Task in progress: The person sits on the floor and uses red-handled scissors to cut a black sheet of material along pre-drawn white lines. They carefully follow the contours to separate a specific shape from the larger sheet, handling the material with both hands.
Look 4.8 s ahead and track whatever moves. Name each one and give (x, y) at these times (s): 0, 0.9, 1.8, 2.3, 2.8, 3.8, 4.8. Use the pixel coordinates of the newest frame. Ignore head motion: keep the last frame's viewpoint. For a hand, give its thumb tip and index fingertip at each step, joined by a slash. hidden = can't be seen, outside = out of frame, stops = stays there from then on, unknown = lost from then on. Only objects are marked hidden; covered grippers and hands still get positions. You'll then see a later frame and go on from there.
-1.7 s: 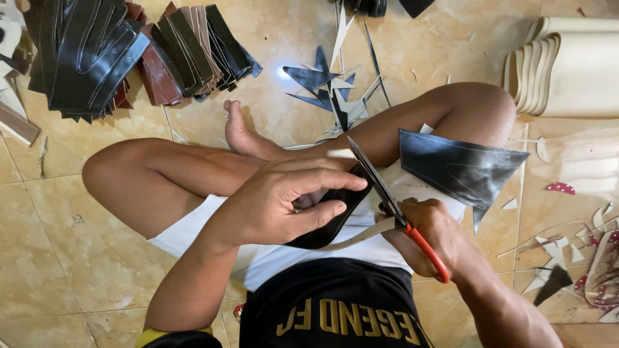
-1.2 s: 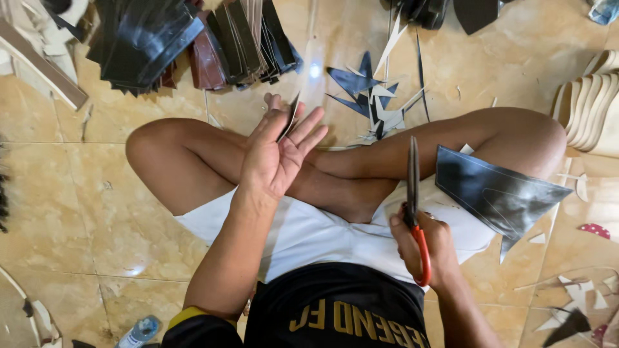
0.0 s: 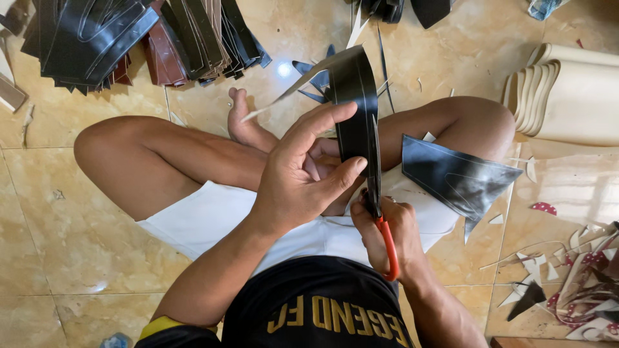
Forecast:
red-handled scissors: (379, 215) (385, 204) (400, 209) (378, 220) (380, 218) (392, 215) (362, 220)
black Y-shaped leather piece: (354, 106) (359, 72) (389, 106) (351, 141) (357, 159) (380, 161) (333, 99)
left hand: (361, 165)/(350, 109) (372, 166)/(370, 101) (326, 155)/(329, 122) (360, 159)/(355, 117) (367, 181)/(364, 142) (381, 212)/(386, 171) (328, 135)/(313, 85)
right hand: (356, 207)/(361, 219) (362, 209)/(369, 214) (375, 222)/(365, 228) (363, 224)/(366, 227) (366, 223)/(366, 229) (368, 208)/(367, 213) (345, 222)/(349, 222)

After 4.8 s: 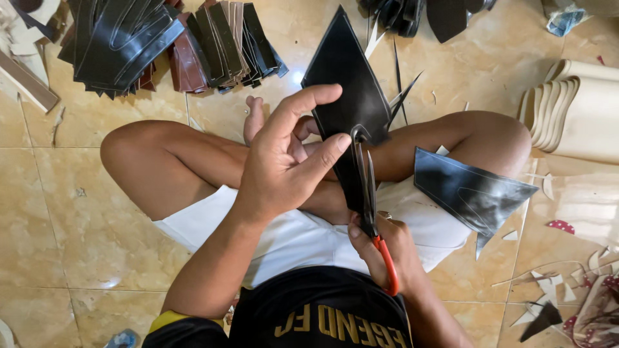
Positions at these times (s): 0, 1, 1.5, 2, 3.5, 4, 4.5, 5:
red-handled scissors: (373, 228) (385, 236) (396, 231) (398, 228) (549, 185) (395, 242) (394, 236) (404, 227)
black Y-shaped leather piece: (350, 108) (363, 123) (371, 134) (230, 49) (125, 37) stops
black leather sheet with white lines: (470, 192) (470, 192) (470, 192) (470, 192) (438, 219) (342, 105) (339, 104) (361, 120)
left hand: (344, 142)/(331, 95) (360, 162)/(348, 114) (362, 168)/(361, 117) (220, 91)/(194, 64) (400, 254)/(422, 223) (368, 163)/(370, 127) (370, 168)/(370, 129) (387, 177)/(389, 156)
right hand: (357, 229)/(360, 230) (362, 232)/(371, 244) (378, 236)/(392, 243) (377, 230)/(386, 233) (523, 197)/(507, 201) (377, 247)/(376, 234) (373, 237)/(376, 237) (380, 231)/(384, 230)

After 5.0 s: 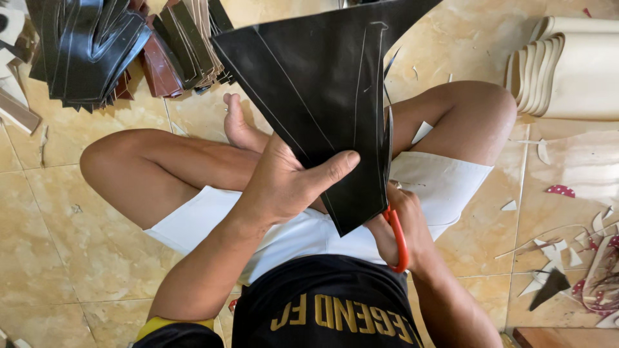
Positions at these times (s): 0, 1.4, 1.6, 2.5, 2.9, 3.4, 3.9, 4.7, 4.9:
red-handled scissors: (390, 205) (387, 188) (397, 200) (368, 205) (367, 199) (370, 202) (372, 196) (373, 190) (378, 187)
black leather sheet with white lines: (324, 102) (337, 161) (311, 184) (317, 72) (347, 88) (364, 82) (363, 93) (355, 106) (346, 121)
left hand: (353, 155)/(354, 134) (342, 185)/(348, 163) (311, 203)/(320, 176) (328, 126)/(234, 68) (334, 149)/(332, 77) (342, 161)/(341, 76) (345, 153)/(341, 70) (341, 152)/(331, 90) (313, 135)/(287, 87)
right hand: (366, 212)/(370, 210) (369, 187)/(370, 199) (373, 206)/(377, 211) (345, 203)/(342, 212) (347, 206)/(353, 203) (350, 207)/(358, 215) (353, 206)/(363, 210) (354, 204)/(354, 190) (360, 205)/(358, 219)

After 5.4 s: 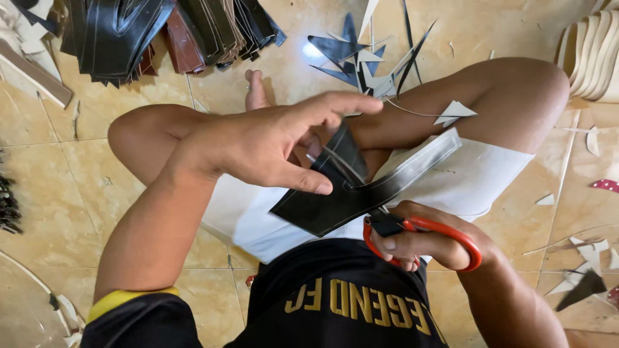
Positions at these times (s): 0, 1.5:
red-handled scissors: (385, 220) (395, 158)
black leather sheet with white lines: (340, 193) (374, 131)
left hand: (319, 188)/(352, 98) (359, 161)/(342, 87)
right hand: (395, 249)/(398, 258) (372, 183)/(365, 167)

